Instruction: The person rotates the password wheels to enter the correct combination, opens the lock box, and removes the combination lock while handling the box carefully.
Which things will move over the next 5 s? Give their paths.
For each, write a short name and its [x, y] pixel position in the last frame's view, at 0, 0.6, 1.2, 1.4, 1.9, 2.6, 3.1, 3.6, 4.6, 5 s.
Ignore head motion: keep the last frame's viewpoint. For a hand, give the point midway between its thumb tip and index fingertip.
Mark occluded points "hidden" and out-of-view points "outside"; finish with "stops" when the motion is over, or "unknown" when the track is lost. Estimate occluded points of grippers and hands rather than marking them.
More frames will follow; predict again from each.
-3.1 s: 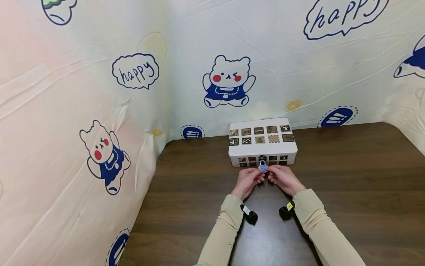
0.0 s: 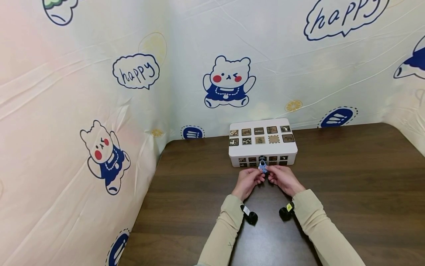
left hand: [257, 172] [257, 172] [257, 172] [257, 171] [255, 168] [254, 168] [255, 168] [254, 167] [252, 163] [252, 162]

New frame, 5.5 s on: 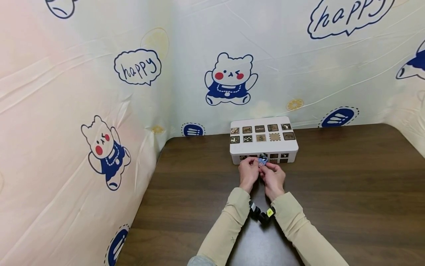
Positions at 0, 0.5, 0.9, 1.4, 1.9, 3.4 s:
small blue combination padlock: [262, 161] [265, 164] [270, 167] [280, 170] [291, 174] hidden
left hand: [252, 159] [255, 162] [261, 169] [273, 171] [284, 176] unknown
right hand: [257, 164] [259, 166] [266, 169] [277, 171] [288, 173] unknown

